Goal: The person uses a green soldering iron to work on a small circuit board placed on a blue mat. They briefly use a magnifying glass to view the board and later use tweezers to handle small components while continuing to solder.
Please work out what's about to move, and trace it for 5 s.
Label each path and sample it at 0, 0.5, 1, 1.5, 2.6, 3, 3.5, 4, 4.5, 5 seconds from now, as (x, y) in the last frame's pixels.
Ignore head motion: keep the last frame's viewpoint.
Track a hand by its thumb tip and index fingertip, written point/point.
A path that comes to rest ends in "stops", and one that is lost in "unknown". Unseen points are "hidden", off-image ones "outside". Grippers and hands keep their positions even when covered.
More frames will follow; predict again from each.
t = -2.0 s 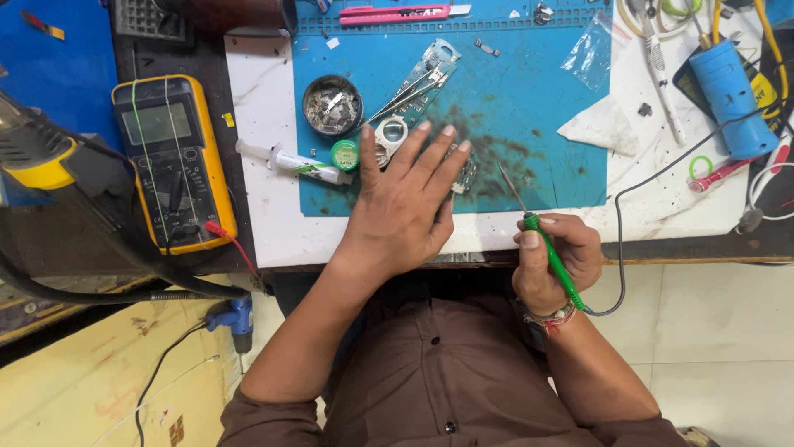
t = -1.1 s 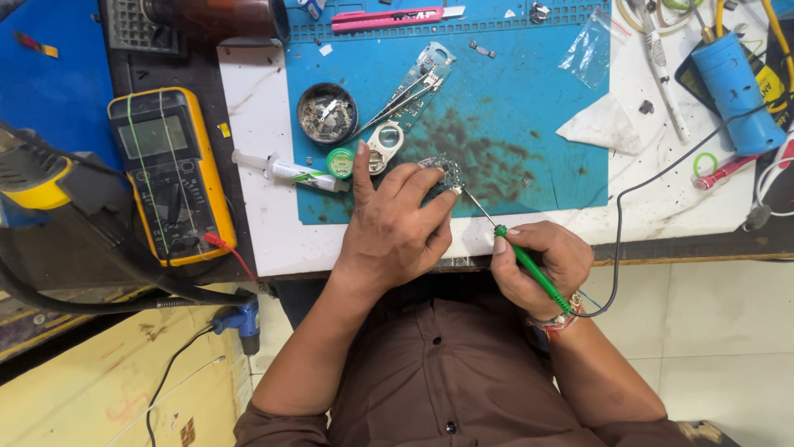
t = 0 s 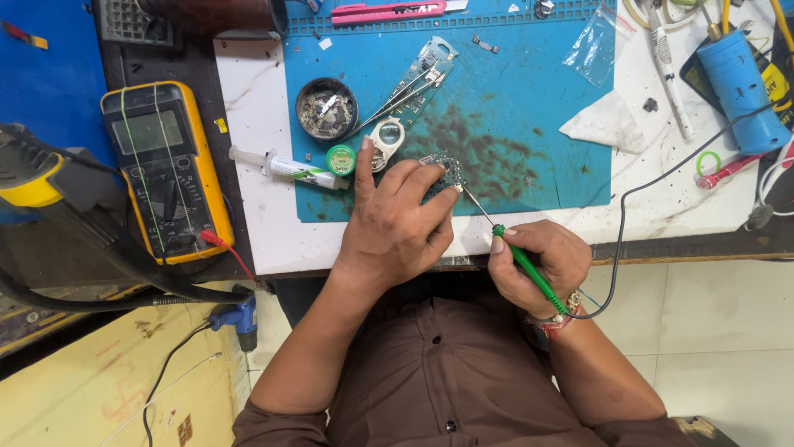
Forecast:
green soldering iron: (520, 256) (518, 256) (519, 256) (518, 257) (520, 259) (533, 251) (527, 253) (529, 255) (525, 255) (513, 277)
small circuit board: (440, 174) (440, 174) (441, 174) (440, 174) (440, 174) (432, 196) stops
metal tweezers: (395, 99) (395, 99) (395, 99) (395, 99) (395, 99) (395, 99) (395, 99) (417, 71) (307, 208) (435, 262)
left hand: (450, 214)/(452, 192) (448, 214)/(452, 192) (448, 214)/(452, 192) (448, 214)/(452, 192) (449, 214)/(452, 192) (409, 201)/(400, 183) (382, 165)/(366, 126) (398, 101)/(387, 89) (339, 181)/(329, 152) (441, 261)/(443, 244)
right hand: (501, 236)/(512, 233) (500, 236)/(512, 234) (501, 237)/(512, 234) (500, 236)/(512, 233) (504, 237)/(515, 236) (515, 235)/(534, 228) (507, 235)/(528, 227) (509, 235)/(527, 229) (506, 239)/(517, 226) (476, 254)/(488, 250)

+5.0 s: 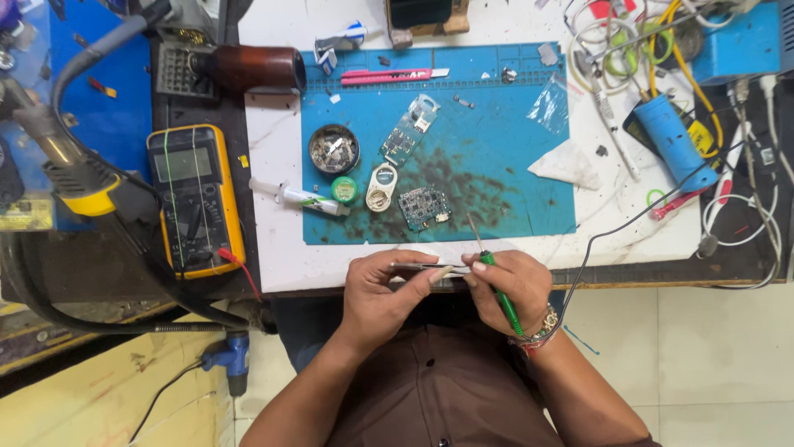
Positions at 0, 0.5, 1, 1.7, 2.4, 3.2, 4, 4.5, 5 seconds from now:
green soldering iron: (499, 288) (503, 273) (497, 244) (517, 280) (503, 284) stops
metal tweezers: (428, 266) (422, 266) (361, 264) (318, 135) (322, 141) (312, 137) (317, 142) (328, 146) (308, 185)
left hand: (435, 274)/(436, 259) (440, 271)/(442, 259) (399, 253)/(393, 245) (343, 133)/(332, 122) (341, 142)/(334, 135) (339, 142)/(337, 143) (346, 151)/(345, 151) (349, 152)/(345, 153) (333, 169)/(321, 166)
right hand: (466, 270)/(476, 262) (475, 260)/(488, 251) (475, 233)/(482, 228) (488, 261)/(498, 258) (473, 266)/(482, 262) (469, 266)/(479, 264) (470, 268)/(478, 266) (472, 267)/(480, 265) (477, 269)/(480, 263)

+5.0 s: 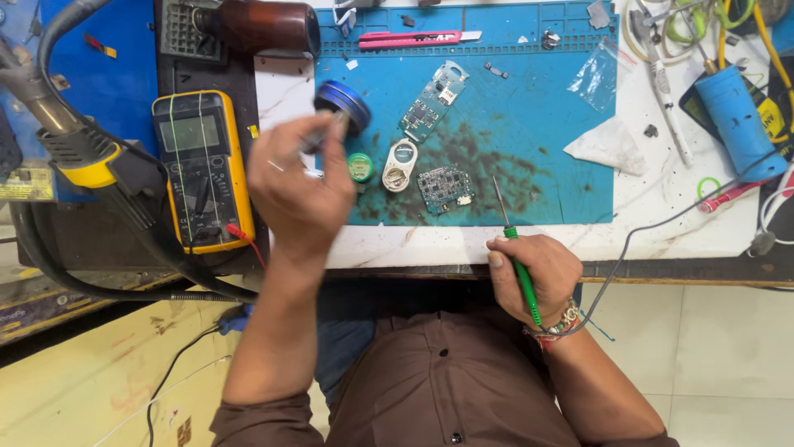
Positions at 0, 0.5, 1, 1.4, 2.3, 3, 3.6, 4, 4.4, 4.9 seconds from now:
green soldering iron: (520, 267) (529, 265) (532, 268) (528, 269) (519, 269) (519, 268) (518, 270) (518, 269) (518, 269) (542, 270)
metal tweezers: (306, 142) (368, 188) (436, 203) stops
round metal tin of small parts: (341, 108) (408, 106) stops
left hand: (336, 125)/(322, 120) (420, 171)/(416, 164) (460, 200)/(454, 196) stops
right hand: (495, 246)/(498, 240) (515, 250)/(529, 232) (513, 249)/(524, 240) (511, 249)/(518, 244) (501, 248)/(511, 245) (503, 247)/(512, 244) (504, 248)/(512, 245) (502, 248)/(512, 245) (502, 249)/(511, 246) (526, 251)/(536, 243)

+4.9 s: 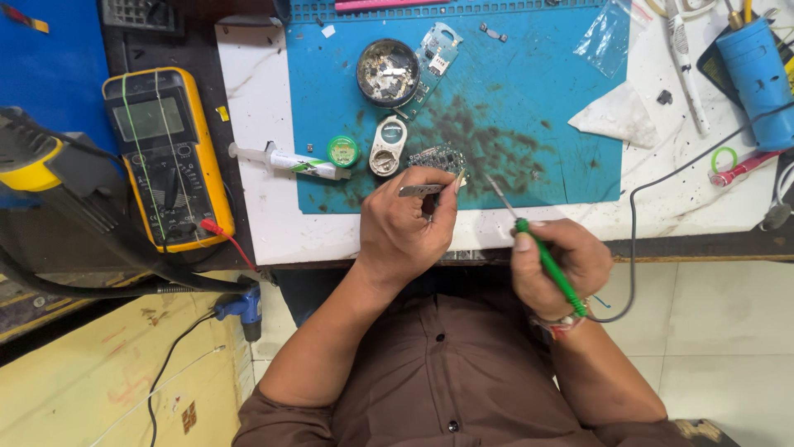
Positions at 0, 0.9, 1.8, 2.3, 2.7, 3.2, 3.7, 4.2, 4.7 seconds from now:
green soldering iron: (542, 255) (589, 259) (523, 255) stops
right hand: (525, 234)/(535, 225) (578, 232)/(588, 233) (503, 233)/(515, 231) stops

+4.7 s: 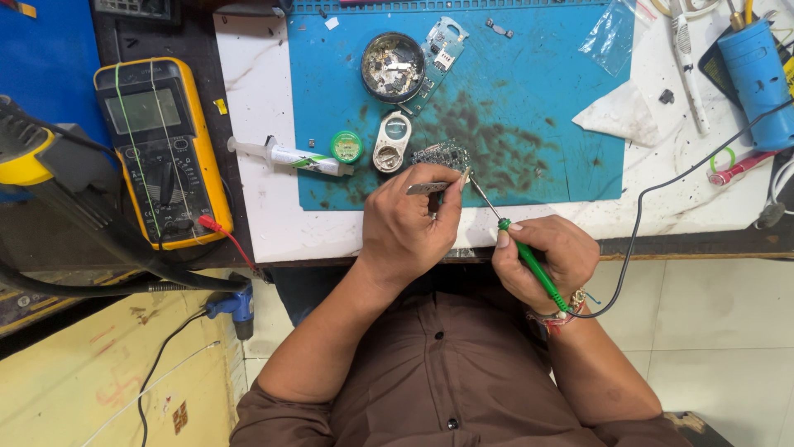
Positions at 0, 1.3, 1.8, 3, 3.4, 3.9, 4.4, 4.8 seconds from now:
green soldering iron: (525, 252) (523, 251) (527, 253) (548, 246) (544, 234) (546, 199) (520, 222) (576, 228)
small circuit board: (440, 163) (440, 163) (440, 163) (461, 167) (475, 174) (478, 178) (473, 183) (475, 172)
metal tweezers: (434, 187) (432, 185) (432, 185) (408, 194) (414, 178) (421, 162) (425, 220) (406, 204)
left hand: (460, 184)/(452, 178) (458, 183)/(450, 177) (456, 183)/(451, 177) (445, 186)/(437, 177) (456, 171)/(449, 159) (458, 164)/(455, 154) (459, 218)/(458, 205) (439, 187)/(431, 175)
right hand: (506, 228)/(517, 226) (507, 227)/(518, 225) (508, 230)/(521, 227) (525, 222)/(531, 204) (520, 206)/(529, 188) (497, 190)/(546, 159) (487, 215)/(510, 175) (569, 224)/(574, 199)

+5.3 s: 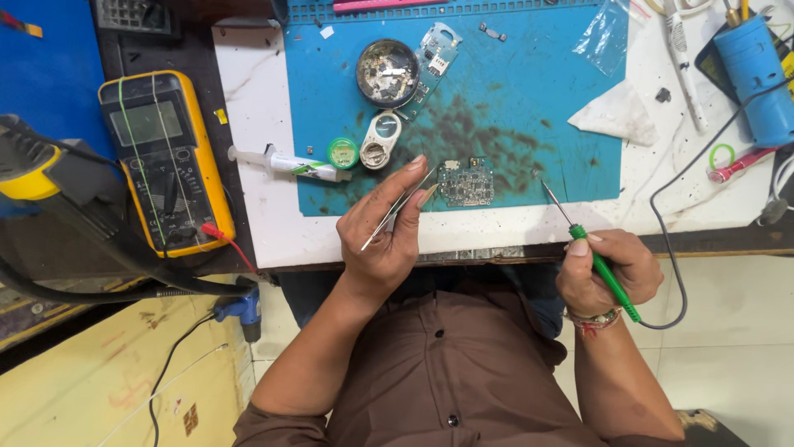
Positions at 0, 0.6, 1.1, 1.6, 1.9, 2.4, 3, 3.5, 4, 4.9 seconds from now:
green soldering iron: (597, 260) (602, 261) (545, 247) (522, 237) (520, 239) (520, 243) (503, 202) (510, 249) (503, 247) (505, 207)
metal tweezers: (398, 209) (391, 200) (407, 188) (416, 185) (418, 186) (417, 186) (396, 186) (399, 191) (399, 190) (388, 192)
left hand: (422, 192)/(418, 164) (421, 186)/(416, 160) (440, 175)/(440, 166) (441, 174)/(441, 163) (442, 174)/(442, 163) (442, 174)/(442, 165) (430, 173)/(427, 162) (429, 181)/(427, 174) (427, 180)/(427, 171) (423, 178)/(418, 167)
right hand: (583, 239)/(599, 239) (592, 241)/(605, 241) (524, 228)/(542, 223) (500, 218)/(515, 217) (499, 220)/(513, 218) (497, 220)/(511, 217) (480, 198)/(489, 165) (492, 228)/(501, 223) (483, 227)/(495, 222) (452, 218)/(495, 171)

